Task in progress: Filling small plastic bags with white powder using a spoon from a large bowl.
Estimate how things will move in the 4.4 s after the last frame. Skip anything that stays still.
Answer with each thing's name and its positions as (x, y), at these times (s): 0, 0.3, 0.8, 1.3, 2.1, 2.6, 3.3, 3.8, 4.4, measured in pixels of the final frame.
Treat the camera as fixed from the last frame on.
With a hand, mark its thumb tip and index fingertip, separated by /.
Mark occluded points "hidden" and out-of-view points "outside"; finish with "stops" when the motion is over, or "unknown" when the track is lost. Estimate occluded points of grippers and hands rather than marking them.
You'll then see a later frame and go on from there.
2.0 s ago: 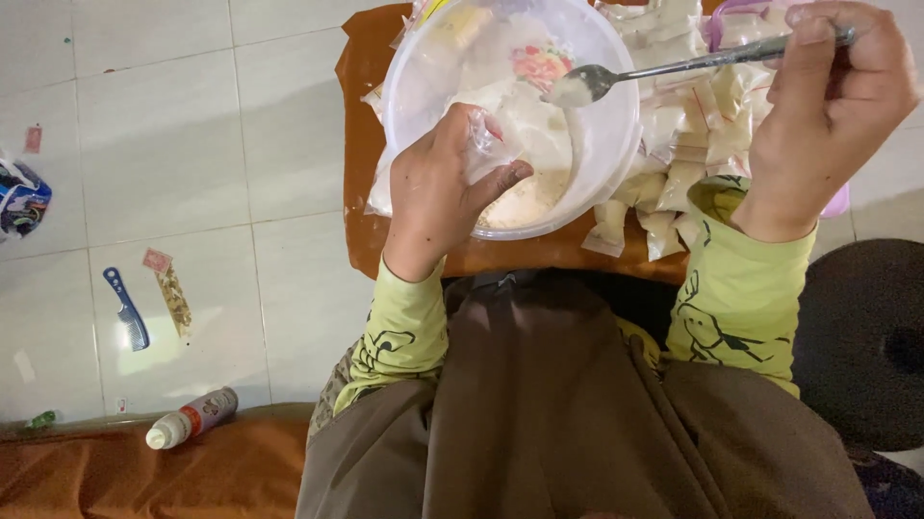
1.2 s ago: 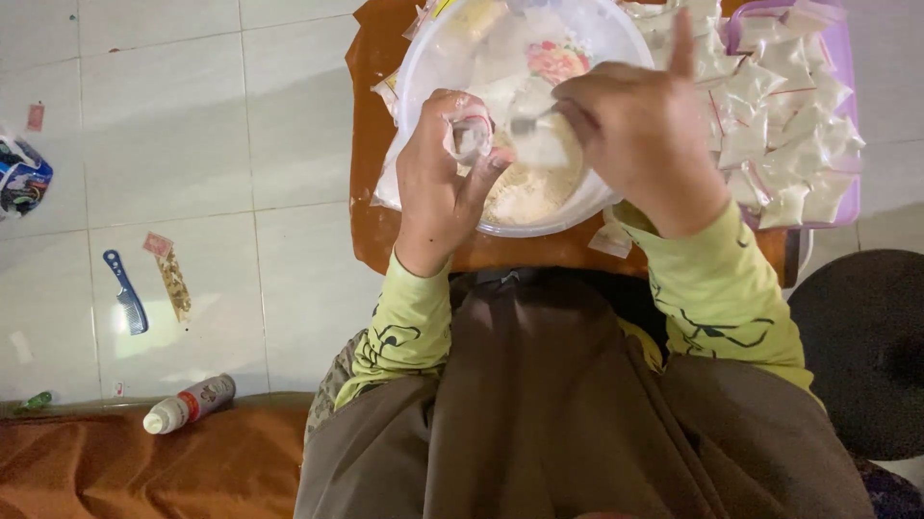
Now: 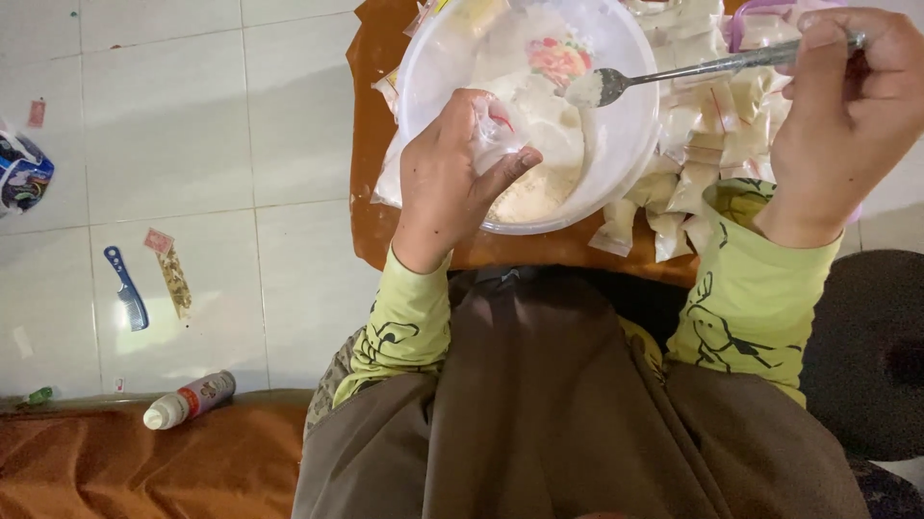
long metal spoon: (715, 65) (712, 58) (722, 49) (726, 48) (670, 114) (624, 141) (555, 123) (555, 136) (563, 132)
small clear zip bag: (494, 137) (496, 137) (501, 136) (502, 137) (510, 141) (505, 140) (470, 142) (478, 143) (478, 140)
left hand: (541, 155)/(497, 125) (543, 156)/(498, 121) (542, 155)/(503, 124) (543, 156)/(504, 126) (551, 159)/(496, 128) (537, 151)/(498, 106) (523, 163)/(475, 108) (531, 166)/(491, 114) (533, 161)/(494, 120)
right hand: (826, 29)/(816, 28) (829, 19)/(818, 20) (846, 23)/(830, 9) (847, 22)/(839, 8) (773, 86)/(757, 77) (785, 185)/(766, 165) (564, 98)/(573, 116) (559, 114)/(568, 125) (565, 90)/(573, 108)

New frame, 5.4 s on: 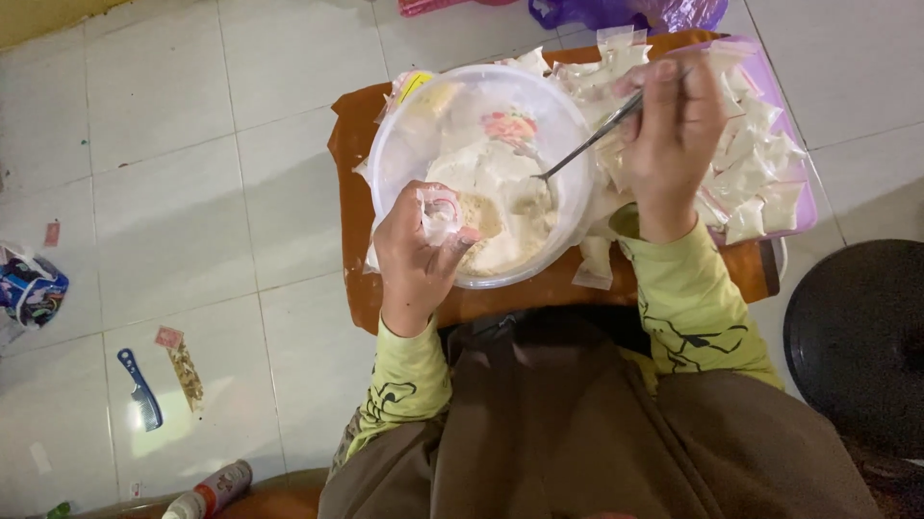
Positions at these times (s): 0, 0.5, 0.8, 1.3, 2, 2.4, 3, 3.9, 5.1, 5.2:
long metal spoon: (599, 133) (625, 121) (640, 116) (645, 118) (584, 174) (552, 239) (492, 168) (511, 185) (635, 117) (634, 118)
small clear zip bag: (440, 218) (448, 213) (451, 211) (456, 209) (473, 205) (472, 209) (458, 215) (462, 224) (465, 205) (464, 203)
left hand: (486, 226)/(450, 200) (493, 223)/(457, 198) (497, 226)/(460, 196) (503, 226)/(463, 198) (512, 221)/(463, 189) (504, 215)/(459, 189) (495, 223)/(456, 195) (508, 237)/(456, 198) (502, 212)/(456, 181) (502, 212)/(458, 177)
right hand: (662, 65)/(640, 79) (680, 57)/(663, 48) (706, 72)/(680, 51) (723, 75)/(717, 28) (655, 143)/(633, 136) (602, 262)/(596, 285) (500, 167)/(490, 158) (517, 145)/(505, 157) (713, 75)/(688, 75) (713, 74)/(689, 72)

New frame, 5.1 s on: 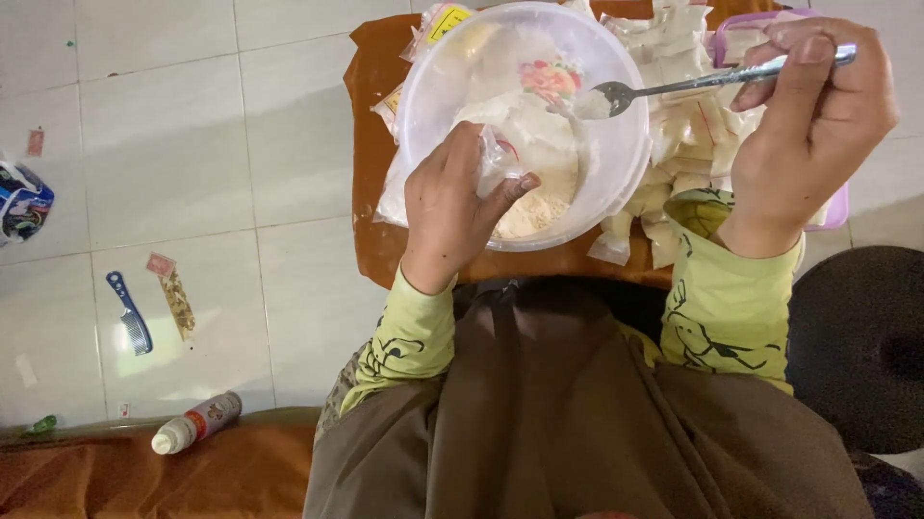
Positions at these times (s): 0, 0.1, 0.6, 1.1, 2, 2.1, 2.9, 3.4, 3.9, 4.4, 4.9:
long metal spoon: (710, 79) (709, 81) (719, 74) (724, 79) (666, 163) (681, 127) (539, 132) (543, 121) (655, 62) (713, 66) (648, 119)
right hand: (821, 36)/(783, 34) (820, 35)/(785, 31) (835, 27)/(796, 31) (875, 47)/(841, 40) (812, 184)/(787, 190) (784, 116)/(772, 109) (543, 108)/(537, 111) (549, 95)/(536, 99) (727, 21)/(712, 20) (822, 27)/(819, 30) (724, 89)/(706, 74)

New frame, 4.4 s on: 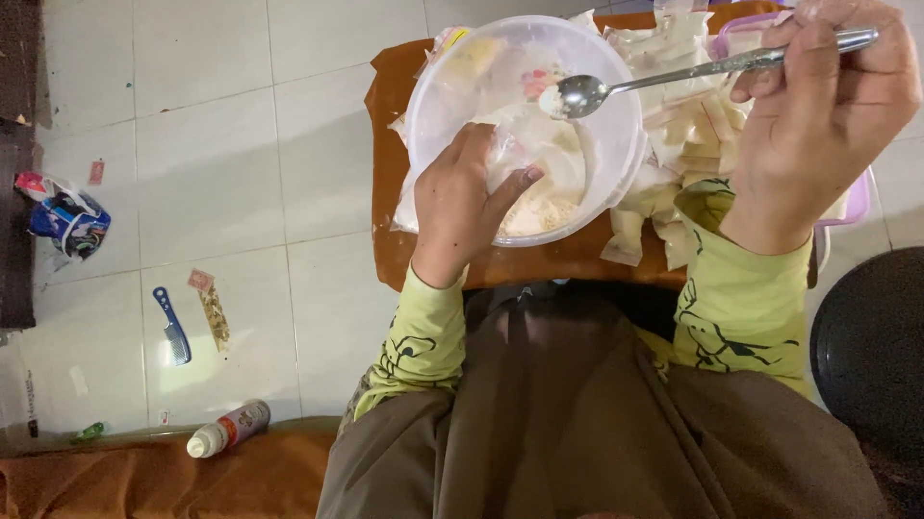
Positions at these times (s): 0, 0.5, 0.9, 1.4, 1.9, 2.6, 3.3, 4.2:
long metal spoon: (707, 69) (642, 122) (593, 172) (541, 123) (529, 158) (651, 78) (705, 67) (667, 108)
small clear zip bag: (508, 159) (509, 163) (507, 161) (483, 163) (483, 169) (490, 166) (496, 165) (514, 164)
left hand: (534, 168)/(496, 137) (538, 171)/(496, 145) (533, 170)/(492, 135) (529, 172)/(491, 147) (534, 181)/(488, 142) (533, 180)/(491, 155) (536, 175)/(496, 151) (547, 180)/(501, 149)
right hand: (812, 25)/(808, 29) (711, 89)/(697, 76) (661, 181)/(646, 196) (546, 101)/(537, 97) (531, 128)/(526, 133) (715, 28)/(701, 33) (788, 25)/(775, 9) (753, 61)/(740, 54)

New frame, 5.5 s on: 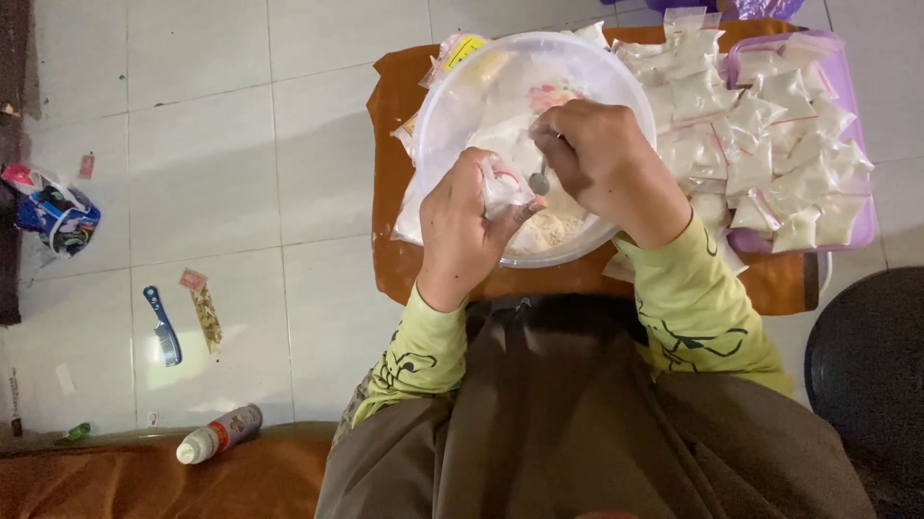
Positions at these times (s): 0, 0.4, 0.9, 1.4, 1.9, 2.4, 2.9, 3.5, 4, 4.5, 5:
long metal spoon: (543, 164) (540, 163) (631, 112) (713, 98) (713, 98) (726, 97) (603, 186) (667, 161) (536, 156) (549, 152) (695, 107)
small clear zip bag: (502, 187) (504, 185) (505, 180) (509, 181) (511, 179) (519, 178) (513, 183) (508, 178) (503, 187) stops
right hand: (543, 143)/(543, 139) (544, 145)/(540, 137) (679, 74)/(668, 71) (789, 56)/(782, 53) (805, 58)/(795, 59) (847, 66)/(832, 50) (661, 163)/(640, 168) (786, 160)/(791, 158) (548, 148)/(532, 133) (559, 122)/(552, 119) (768, 66)/(758, 59)

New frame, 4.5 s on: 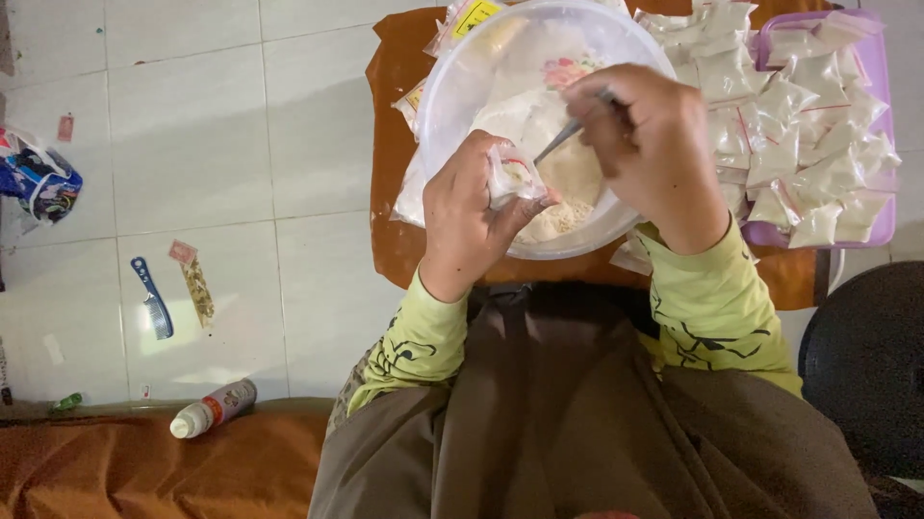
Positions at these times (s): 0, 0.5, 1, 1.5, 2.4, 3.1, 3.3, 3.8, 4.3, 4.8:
long metal spoon: (564, 133) (727, 87) (751, 94) (635, 166) (644, 119) (554, 189) (568, 206) stops
small clear zip bag: (514, 176) (510, 171) (531, 159) (526, 164) (517, 161) (514, 165) (506, 162) (521, 157) (554, 154) (534, 162)
left hand: (558, 196)/(518, 160) (556, 188)/(514, 155) (560, 175)/(519, 141) (564, 177)/(520, 141) (561, 177)/(510, 146) (562, 176)/(510, 152) (552, 169)/(499, 142) (545, 165)/(501, 141) (525, 150)/(521, 140) (519, 146)/(528, 144)
right hand: (576, 100)/(569, 96) (809, 43)/(799, 34) (890, 70)/(884, 48) (685, 132)/(673, 139) (672, 99)/(665, 86) (580, 177)/(585, 186) (611, 109)/(567, 107) (557, 156)/(547, 165) (587, 120)/(571, 132) (554, 141)/(546, 140)

